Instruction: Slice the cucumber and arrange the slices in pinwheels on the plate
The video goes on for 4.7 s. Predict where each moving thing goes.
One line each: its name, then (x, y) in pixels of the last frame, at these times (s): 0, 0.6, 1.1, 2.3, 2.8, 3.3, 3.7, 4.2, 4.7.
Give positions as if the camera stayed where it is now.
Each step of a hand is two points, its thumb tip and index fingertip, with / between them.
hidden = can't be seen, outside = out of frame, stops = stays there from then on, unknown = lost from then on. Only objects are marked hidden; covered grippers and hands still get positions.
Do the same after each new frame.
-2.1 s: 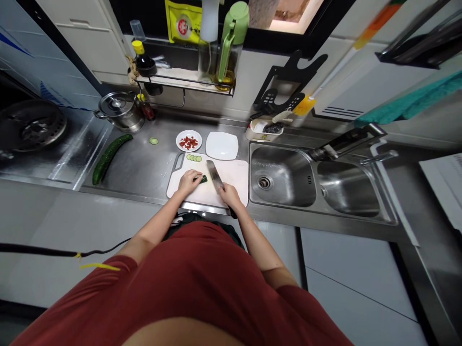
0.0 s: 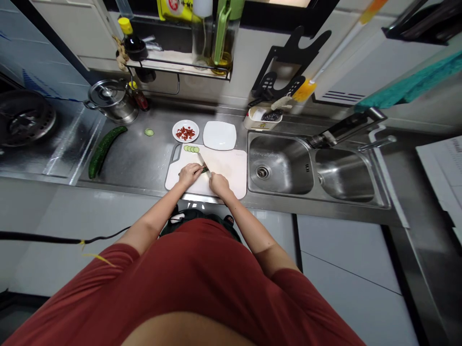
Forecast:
right hand: (212, 178)/(211, 178) (212, 180)/(212, 180) (210, 176)/(209, 175) (211, 179)/(209, 178) (211, 179)/(209, 177) (215, 187)/(214, 187) (212, 180)/(210, 179) (214, 184)/(213, 184) (214, 184)/(212, 183)

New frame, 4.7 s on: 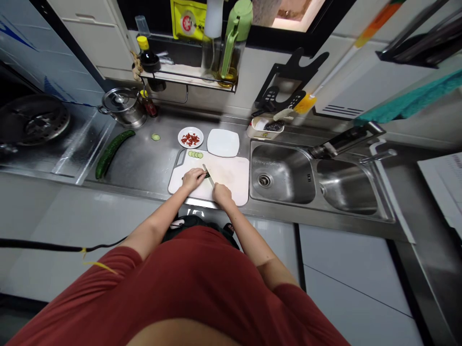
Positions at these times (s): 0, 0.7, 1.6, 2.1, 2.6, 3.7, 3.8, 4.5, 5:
kitchen knife with black handle: (210, 178) (210, 177) (211, 180) (210, 177) (214, 183) (225, 190) (226, 190) (232, 183) (232, 183)
thin cucumber slice: hidden hidden hidden hidden hidden (221, 179) (222, 179) (203, 157) (204, 156)
left hand: (205, 174)/(206, 174) (205, 175)/(206, 174) (205, 174)/(206, 174) (204, 174)/(206, 174) (205, 174)/(206, 173) (223, 180)/(223, 178) (224, 180)/(224, 179) (203, 157)/(202, 157) (202, 155)/(202, 155)
right hand: (216, 189)/(214, 189) (216, 188)/(214, 187) (217, 191)/(216, 190) (216, 188)/(214, 187) (220, 194)/(219, 193) (228, 197)/(231, 185) (229, 198)/(232, 186) (239, 197)/(242, 189) (238, 195)/(241, 189)

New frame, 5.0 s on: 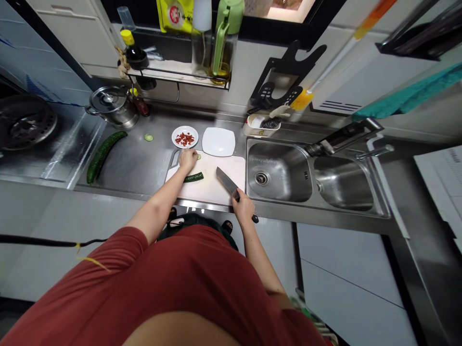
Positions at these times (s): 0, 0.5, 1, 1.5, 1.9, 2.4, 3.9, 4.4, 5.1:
kitchen knife with black handle: (228, 184) (226, 183) (225, 183) (219, 179) (211, 177) (206, 177) (204, 176) (203, 173) (203, 173)
left hand: (197, 156)/(197, 156) (199, 159)/(198, 156) (196, 157)/(195, 155) (195, 173)/(195, 171) (198, 176)/(199, 174) stops
right hand: (235, 196)/(237, 190) (233, 195)/(235, 190) (232, 194)/(233, 191) (224, 191)/(223, 191) (214, 188)/(216, 189) (211, 189)/(212, 189) (210, 188)/(210, 187) (208, 185)/(208, 185) (207, 183)/(207, 183)

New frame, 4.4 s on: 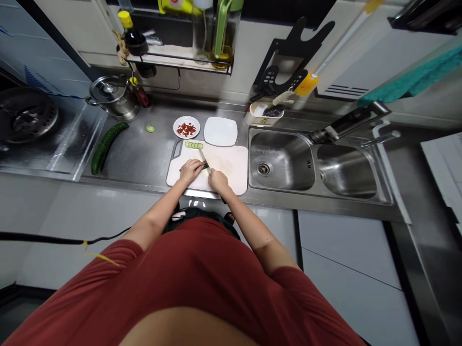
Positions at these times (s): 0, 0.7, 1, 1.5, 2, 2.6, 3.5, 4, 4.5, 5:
kitchen knife with black handle: (206, 162) (205, 162) (208, 168) (205, 164) (209, 170) (206, 166) (206, 166) (207, 169) (209, 171) (205, 164)
right hand: (211, 174)/(210, 174) (210, 172)/(209, 172) (213, 179)/(213, 179) (211, 175)/(210, 175) (214, 182)/(213, 181) (212, 178)/(210, 177) (213, 179)/(211, 178) (214, 181)/(213, 181) (215, 182)/(214, 182) (212, 176)/(210, 175)

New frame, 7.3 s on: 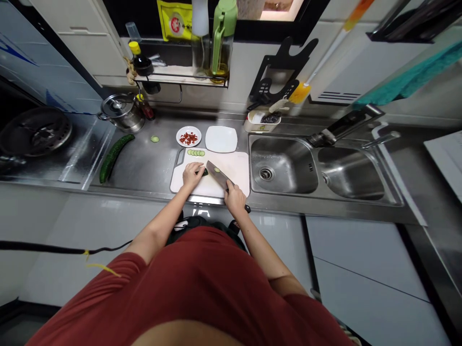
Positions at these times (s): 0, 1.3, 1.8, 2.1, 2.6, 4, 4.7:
kitchen knife with black handle: (219, 178) (233, 180) (233, 179) (233, 179) (227, 178) (213, 171) (210, 171)
thin cucumber slice: (217, 170) (204, 154) stops
left hand: (203, 168)/(204, 165) (205, 156)/(203, 156) (203, 155)/(204, 152) (203, 156)/(204, 152) (197, 159)/(197, 156) (205, 172)/(206, 170) (205, 172)/(206, 171)
right hand: (226, 191)/(228, 180) (242, 196)/(243, 185) (240, 195)/(243, 185) (240, 195)/(242, 185) (236, 193)/(238, 183) (218, 182)/(219, 182) (215, 183)/(215, 182)

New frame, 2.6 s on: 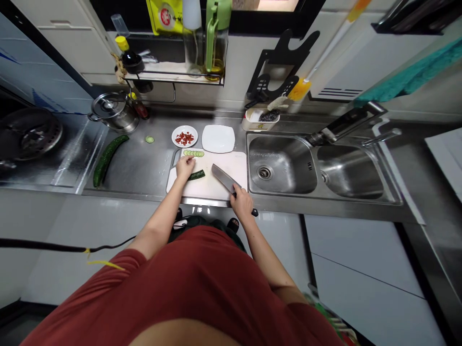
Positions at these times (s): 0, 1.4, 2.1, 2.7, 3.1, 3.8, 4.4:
kitchen knife with black handle: (224, 180) (210, 173) (206, 173) (210, 180) (208, 177) (207, 179) (203, 171)
left hand: (193, 160)/(194, 157) (201, 174)/(203, 172) stops
right hand: (233, 195)/(235, 184) (215, 184)/(216, 183) (212, 185)/(212, 184) (216, 192)/(216, 192) (214, 188)/(214, 188) (214, 190)/(214, 190) (212, 184)/(209, 183)

